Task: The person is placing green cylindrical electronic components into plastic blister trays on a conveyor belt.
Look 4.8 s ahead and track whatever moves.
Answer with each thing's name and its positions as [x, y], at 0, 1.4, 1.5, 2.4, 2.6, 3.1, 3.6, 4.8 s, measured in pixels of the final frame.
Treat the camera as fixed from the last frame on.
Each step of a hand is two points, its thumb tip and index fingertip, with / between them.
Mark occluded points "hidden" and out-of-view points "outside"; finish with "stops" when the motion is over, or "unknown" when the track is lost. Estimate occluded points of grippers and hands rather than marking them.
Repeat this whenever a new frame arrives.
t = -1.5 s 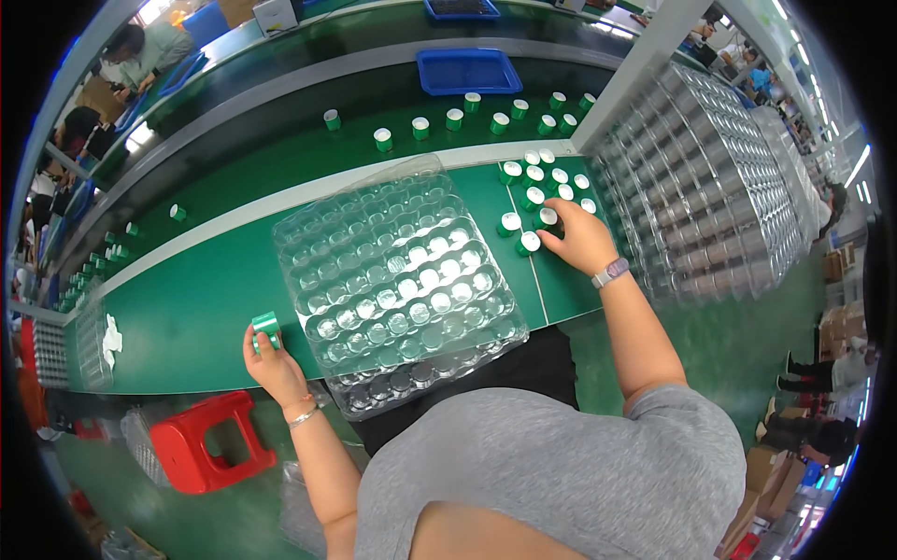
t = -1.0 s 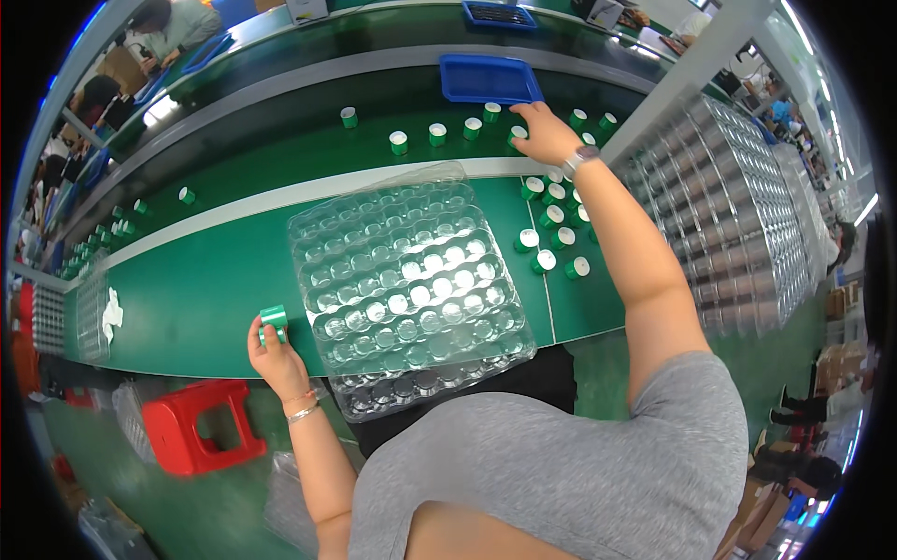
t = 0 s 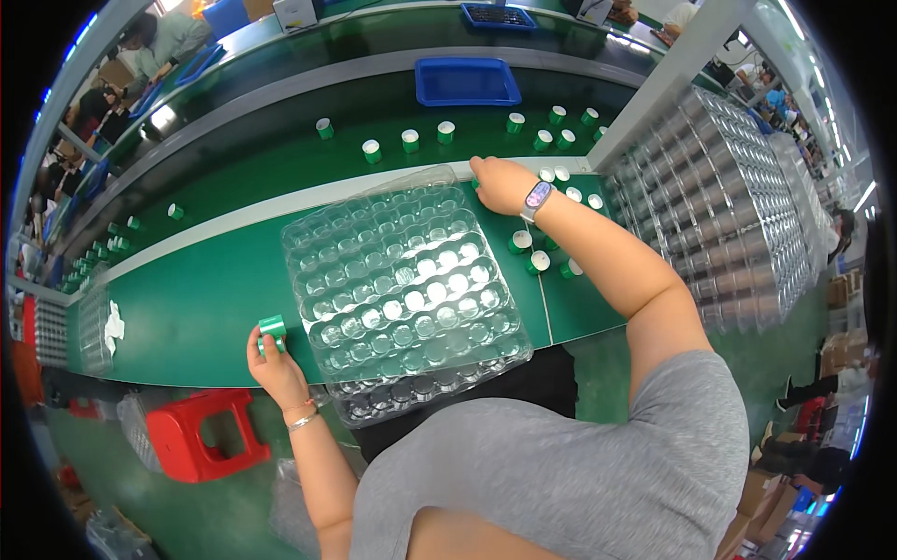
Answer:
green cylinder with white cap: [272, 326] [270, 325] [272, 326] [300, 312] [333, 321] [382, 303] [376, 318] [380, 328]
green cylinder with white cap: [272, 344] [271, 343] [272, 344] [286, 335] [310, 343] [337, 341] [335, 339] [348, 345]
green cylinder with white cap: [542, 140] [480, 142] [480, 143] [470, 178] [467, 188] stops
left hand: [263, 334]/[260, 324] [261, 338]/[257, 324] [262, 336]/[257, 322] [303, 324]/[281, 307] [338, 337]/[306, 312] [355, 346]/[318, 312] [354, 340]/[329, 313] [374, 352]/[345, 318]
right hand: [479, 188]/[482, 172] [480, 144]/[483, 127] [477, 149]/[480, 132] [468, 178]/[453, 151] [396, 313]/[362, 263] [389, 321]/[370, 287] [382, 321]/[371, 302] [369, 296]/[385, 327]

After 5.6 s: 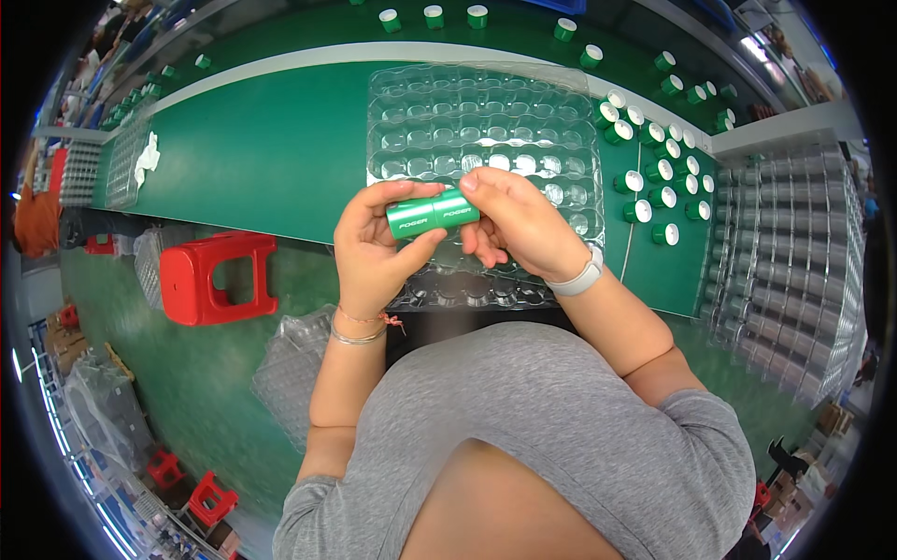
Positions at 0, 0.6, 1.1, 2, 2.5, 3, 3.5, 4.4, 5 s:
green cylinder with white cap: [455, 209] [475, 184] [460, 189] [448, 201] [449, 201] [450, 201] [450, 201] [482, 186] [465, 211]
green cylinder with white cap: [405, 204] [397, 195] [405, 198] [405, 209] [405, 209] [405, 209] [405, 209] [414, 195] [428, 214]
right hand: [465, 174]/[460, 210] [491, 158]/[477, 188] [470, 193]/[458, 179] [463, 220]/[449, 184] unknown

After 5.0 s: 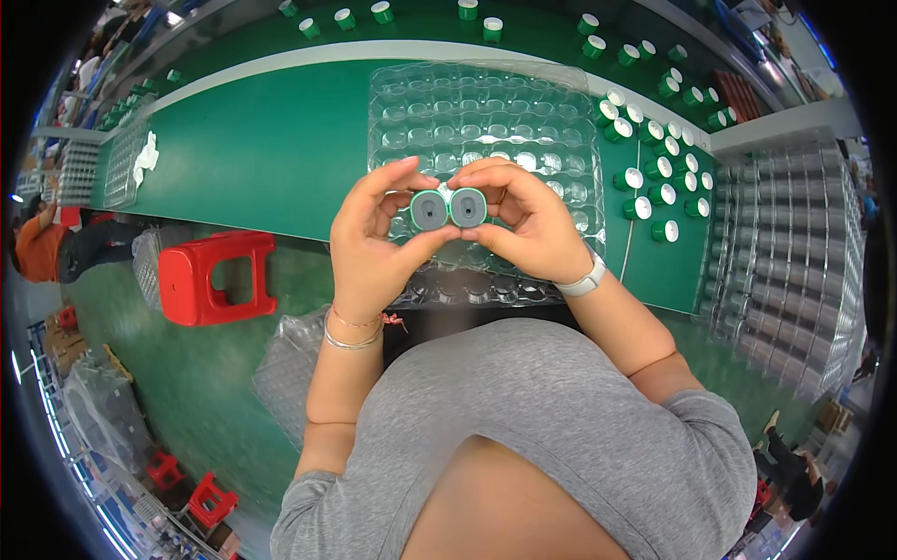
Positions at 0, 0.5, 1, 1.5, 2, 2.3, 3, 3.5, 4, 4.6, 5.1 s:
green cylinder with white cap: [467, 207] [478, 195] [489, 183] [487, 195] [498, 185] [488, 177] [466, 204] [469, 210] [477, 200] [470, 213] [469, 216]
left hand: [454, 233]/[416, 159] [454, 232]/[418, 161] [453, 228]/[410, 167] [451, 228]/[391, 214] [447, 229]/[372, 208] [445, 227]/[356, 189] [457, 236]/[369, 178] [457, 242]/[396, 197] [451, 247]/[407, 237] [457, 241]/[397, 190] [451, 241]/[457, 227]

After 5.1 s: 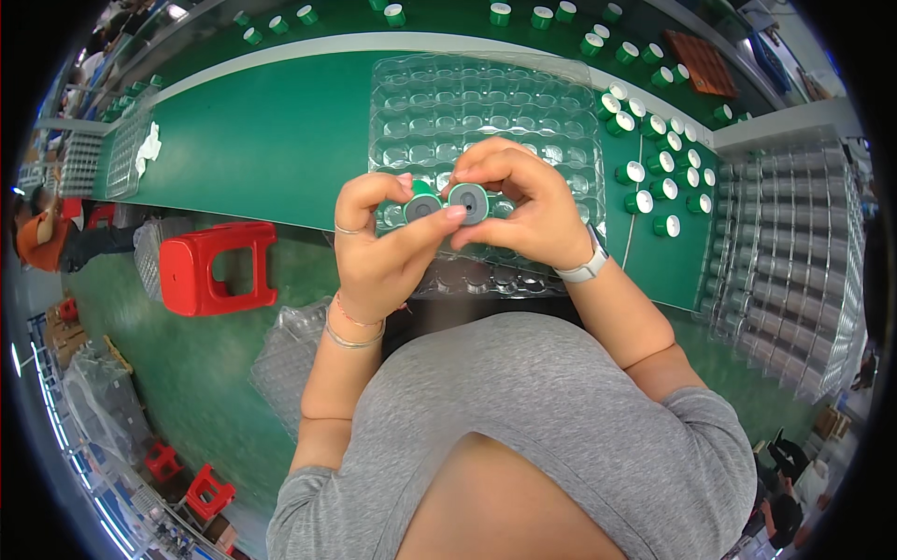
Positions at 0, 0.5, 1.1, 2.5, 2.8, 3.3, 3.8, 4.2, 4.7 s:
green cylinder with white cap: [468, 203] [483, 198] [470, 222] [466, 175] [401, 151] [371, 74] [378, 86] [457, 120] [474, 179]
green cylinder with white cap: [422, 206] [416, 211] [421, 215] [410, 162] [391, 146] [377, 71] [362, 111] [377, 88] [370, 72]
left hand: [450, 228]/[455, 213] [445, 228]/[411, 198] [452, 237]/[396, 185] [386, 161]/[399, 142] [377, 171]/[375, 147] [399, 197]/[363, 161] [382, 131]/[348, 101] [401, 100]/[380, 73] [389, 81]/[374, 58]
right hand: [458, 243]/[456, 179] [460, 225]/[463, 173] [455, 242]/[458, 187] [433, 198]/[439, 153] [415, 167]/[413, 130] [394, 84]/[386, 63] [389, 109]/[371, 101] [476, 143]/[464, 120] [489, 183]/[465, 160]

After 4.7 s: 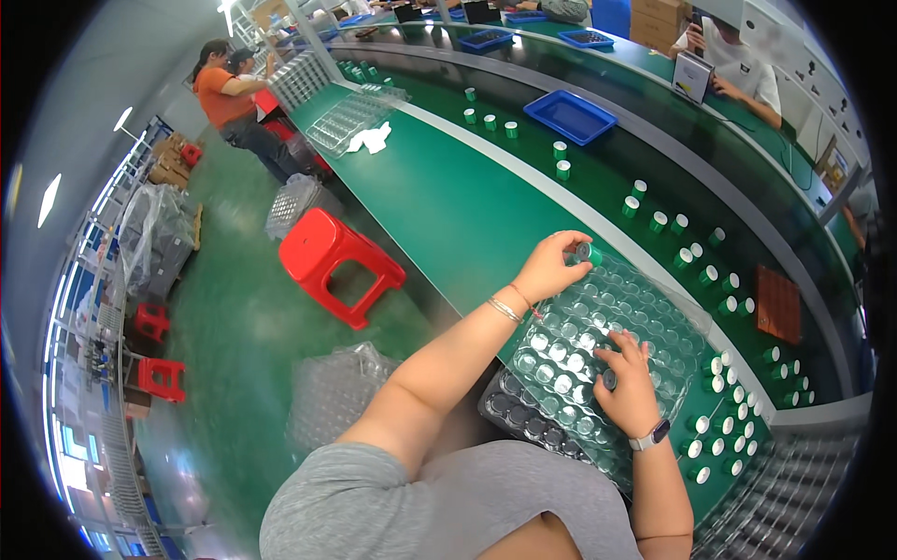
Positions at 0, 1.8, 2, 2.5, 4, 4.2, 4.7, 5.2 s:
green cylinder with white cap: [610, 378] hidden [657, 372] [712, 500] stops
green cylinder with white cap: [691, 448] [691, 448] [691, 448] [691, 448] [615, 379] [605, 367] [601, 372] [601, 375]
green cylinder with white cap: [699, 475] [699, 475] [699, 475] [699, 475] [627, 404] [637, 390] stops
left hand: [589, 264]/[589, 239] [575, 265]/[583, 236] [560, 258]/[563, 234] [543, 239]/[548, 232] [612, 404]/[632, 369] [604, 383]/[620, 355] [606, 394]/[620, 362] [609, 396]/[623, 366]
right hand: [604, 380]/[600, 355] [601, 378]/[607, 358] [631, 370]/[643, 358] [701, 493]/[715, 493] [633, 392]/[630, 373] [644, 384]/[640, 372] [618, 403]/[640, 377] [619, 403]/[638, 380]

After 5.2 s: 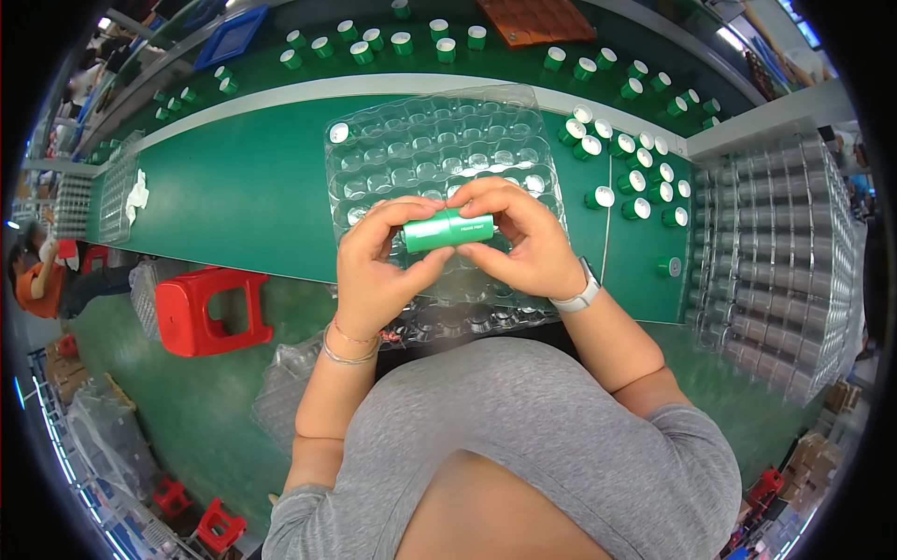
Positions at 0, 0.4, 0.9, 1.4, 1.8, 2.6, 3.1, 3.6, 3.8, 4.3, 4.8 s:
green cylinder with white cap: [426, 234] [424, 223] [423, 227] [402, 236] [376, 240] [434, 206] [444, 211] [465, 219] [465, 224] [423, 263] [408, 271]
green cylinder with white cap: [471, 227] [511, 218] [601, 229] [614, 235] stops
green cylinder with white cap: [605, 59] [605, 59] [605, 59] [612, 56] [581, 38] [598, 47] [678, 124] [689, 280] [690, 283] [694, 290] [670, 289]
left hand: [447, 251]/[431, 211] [442, 247]/[418, 192] [437, 243]/[425, 192] [411, 254]/[395, 207] [382, 256]/[362, 213] [419, 247]/[403, 201] [424, 270]/[407, 222] [445, 304]/[428, 249] [447, 313]/[429, 260] [432, 306]/[416, 259] [423, 295]/[408, 249]
right hand: [467, 250]/[461, 213] [503, 239]/[497, 188] [596, 238]/[608, 211] [600, 73]/[615, 45] [589, 57]/[588, 30] [605, 55]/[604, 38] [689, 132]/[691, 109] [690, 255]/[700, 233] [683, 265]/[696, 238] [683, 275]/[697, 250] [645, 271]/[660, 251]

